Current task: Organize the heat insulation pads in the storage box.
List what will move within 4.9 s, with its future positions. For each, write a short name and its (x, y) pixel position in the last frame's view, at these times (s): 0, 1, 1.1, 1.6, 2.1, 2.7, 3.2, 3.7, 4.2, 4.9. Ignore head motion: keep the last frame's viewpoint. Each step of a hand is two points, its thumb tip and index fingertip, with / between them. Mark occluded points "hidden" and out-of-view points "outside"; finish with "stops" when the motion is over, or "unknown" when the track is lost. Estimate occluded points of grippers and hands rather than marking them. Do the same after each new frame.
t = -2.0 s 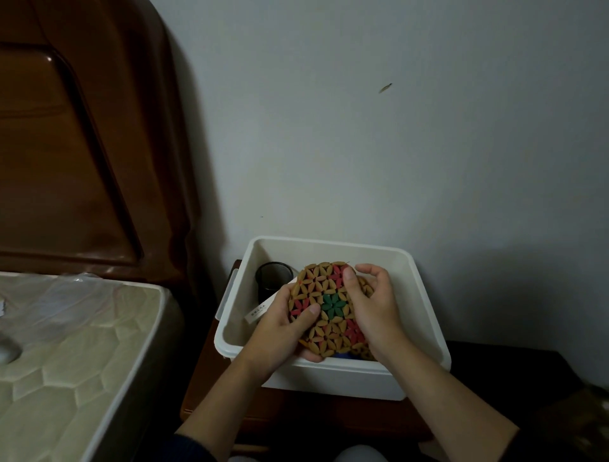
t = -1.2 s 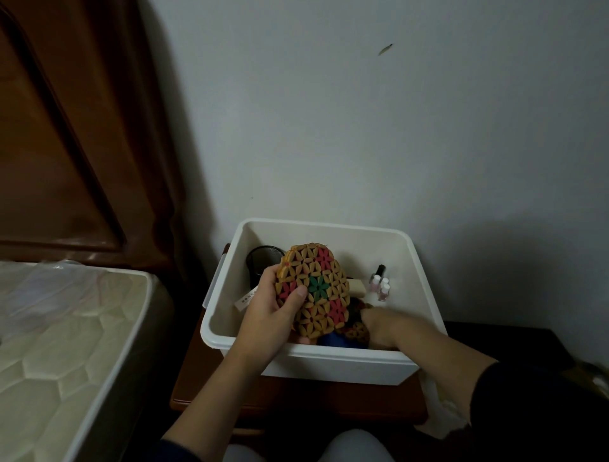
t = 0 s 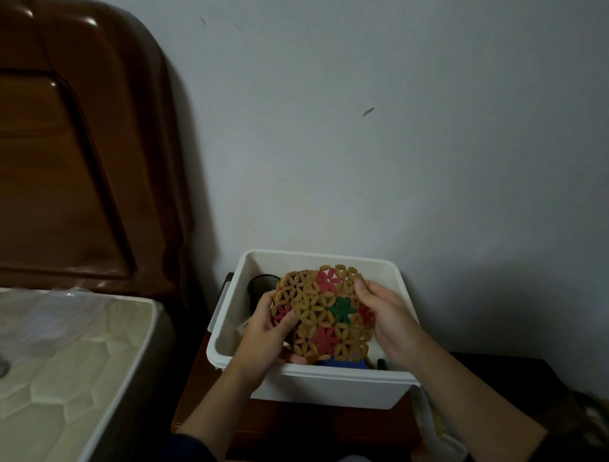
stack of woven bamboo heat pads: (294, 305) (330, 299) (336, 289) (322, 292) (320, 288) (263, 284) (252, 284) (253, 285) (252, 283) (292, 291)
blue plastic box: (344, 364) (344, 364) (344, 364) (344, 364) (344, 360) (337, 360) (357, 346) (319, 307) (262, 342) (237, 347)
left hand: (295, 309)/(292, 292) (322, 282)/(319, 278) (331, 283)/(321, 271) (316, 287)/(308, 276) (315, 283)/(307, 273) (256, 283)/(239, 269) (244, 284)/(225, 271) (246, 284)/(226, 272) (245, 283)/(223, 270) (287, 290)/(271, 275)
right hand: (354, 283)/(338, 283) (347, 267)/(355, 261) (353, 261)/(361, 252) (347, 351)/(360, 345) (340, 375)/(363, 360) (335, 366)/(357, 364) (353, 336)/(362, 337) (324, 300)/(325, 309) (261, 320)/(266, 321) (349, 362)/(364, 346)

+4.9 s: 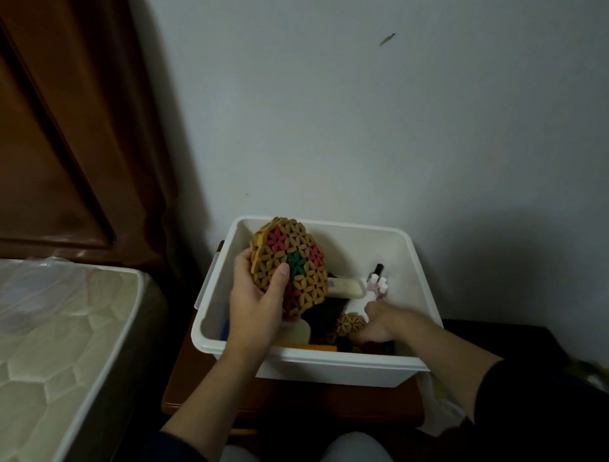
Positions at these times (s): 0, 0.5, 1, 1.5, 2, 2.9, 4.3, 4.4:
woven bamboo heat pad: (349, 330) (349, 330) (349, 330) (349, 330) (349, 330) (349, 330) (383, 292) (387, 275)
small green tube: hidden hidden (356, 259) (361, 256) (358, 261) (361, 274) hidden hidden
right hand: (352, 338)/(368, 320) (379, 341)/(377, 325) (361, 257)/(364, 259) (356, 257)/(364, 252) (366, 257)/(366, 262) (360, 261)/(370, 270) (383, 275)/(387, 280) (394, 260)/(387, 263)

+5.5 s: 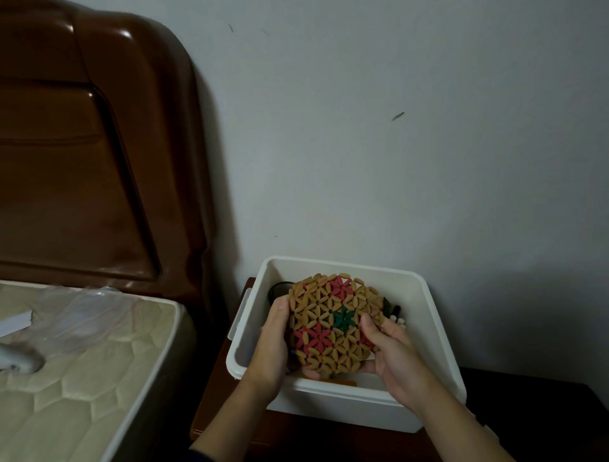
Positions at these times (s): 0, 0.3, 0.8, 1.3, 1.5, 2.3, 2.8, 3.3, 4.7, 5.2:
stack of woven bamboo heat pads: (333, 324) (337, 315) (334, 319) (328, 317) (363, 307) (456, 361) (532, 349) (422, 319) (381, 374) (375, 372)
left hand: (285, 296)/(306, 292) (288, 302)/(305, 295) (306, 303)/(306, 295) (325, 315)/(308, 289) (357, 312)/(334, 280) (451, 365)/(410, 300) (499, 334)/(457, 289) (405, 322)/(392, 296) (347, 356)/(354, 352) (346, 353)/(352, 347)
right hand: (361, 318)/(348, 311) (364, 313)/(353, 302) (357, 314)/(356, 295) (362, 305)/(356, 293) (415, 289)/(360, 290) (469, 297)/(419, 292) (536, 264)/(468, 276) (403, 300)/(395, 282) (384, 369)/(388, 357) (396, 362)/(386, 348)

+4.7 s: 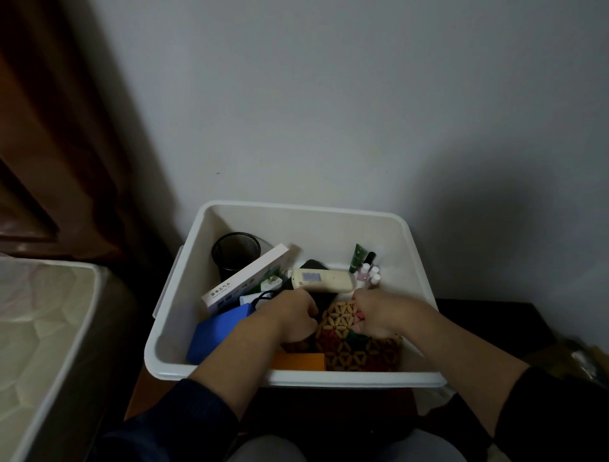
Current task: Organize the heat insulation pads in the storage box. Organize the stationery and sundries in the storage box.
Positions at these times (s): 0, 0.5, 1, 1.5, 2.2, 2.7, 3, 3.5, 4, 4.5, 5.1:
white and green medicine box: (245, 277) (245, 277) (245, 277) (242, 278) (279, 268) (323, 338) stops
blue pen: hidden hidden hidden hidden hidden (256, 280) (256, 280) (258, 278) (259, 277) (259, 212) (248, 250)
left hand: (312, 319)/(321, 312) (311, 316)/(318, 306) (274, 269)/(281, 261) (204, 295)/(183, 249) (199, 272)/(199, 255) (228, 309)/(234, 309) (250, 306)/(236, 311) (248, 308)/(234, 313) (248, 310)/(234, 312) (198, 297)/(175, 239) (184, 286)/(178, 246)
right hand: (355, 327)/(359, 312) (369, 319)/(358, 304) (348, 301)/(347, 288) (279, 280)/(254, 248) (305, 268)/(307, 257) (336, 290)/(322, 279) (267, 272)/(273, 279) (257, 276)/(271, 270) (262, 267)/(269, 267) (265, 189)/(267, 182) (245, 233)/(242, 223)

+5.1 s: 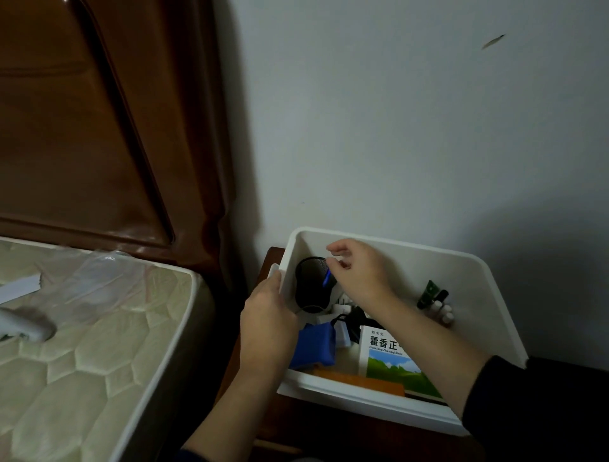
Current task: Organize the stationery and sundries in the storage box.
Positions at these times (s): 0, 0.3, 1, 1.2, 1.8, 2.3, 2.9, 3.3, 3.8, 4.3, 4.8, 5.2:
blue plastic box: (314, 346) (313, 344) (356, 296) (371, 294) (348, 344) (343, 345) (341, 350) stops
white remote control: (389, 315) (389, 315) (389, 315) (389, 315) (382, 311) (377, 308) (403, 331) (438, 330) (431, 335) (418, 356) (428, 360) (428, 360)
black case with red zipper: (360, 322) (360, 322) (360, 322) (360, 322) (360, 322) (360, 322) (360, 322) (360, 322) (419, 304) (445, 283) (520, 254) (479, 261)
left hand: (282, 300)/(280, 265) (285, 300)/(277, 265) (284, 298)/(280, 265) (281, 302)/(281, 267) (303, 319)/(318, 295) (324, 346)/(346, 322) (360, 306)/(364, 301) (374, 314)/(365, 303) (379, 324)/(360, 298) (379, 295)/(375, 286) (398, 284)/(398, 271) (375, 312)/(381, 307)
right hand: (331, 258)/(328, 249) (309, 356)/(306, 323) (360, 294)/(358, 283) (375, 283)/(372, 286) (346, 347)/(338, 321) (367, 302)/(359, 291) (409, 342)/(395, 330) (439, 339)/(425, 333) (441, 351)/(439, 335) (436, 367)/(416, 341) (420, 280)/(420, 261) (421, 281)/(429, 262)

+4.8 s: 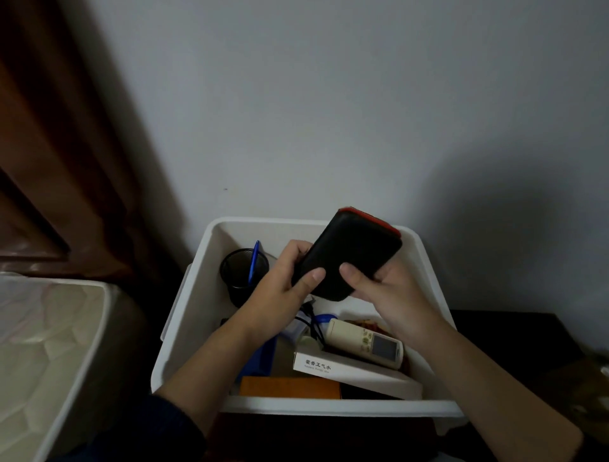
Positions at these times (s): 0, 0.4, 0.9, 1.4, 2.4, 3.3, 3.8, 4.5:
blue pen: (324, 318) (324, 318) (322, 306) (321, 295) (256, 244) (243, 253) (236, 257) (236, 257)
black case with red zipper: (347, 253) (348, 252) (364, 240) (375, 238) (360, 249) (361, 247) (350, 254) (330, 268)
left hand: (321, 272)/(322, 256) (309, 302)/(316, 295) (325, 321)/(323, 307) (318, 296)/(327, 280) (244, 247)/(254, 241) (249, 251)/(250, 239) (256, 315)/(258, 306) (257, 317)/(253, 309)
right hand: (341, 265)/(343, 242) (350, 262)/(358, 241) (359, 256)/(368, 237) (359, 255)/(370, 237) (353, 259)/(362, 237) (351, 258)/(359, 242) (347, 265)/(353, 249) (340, 274)/(345, 259)

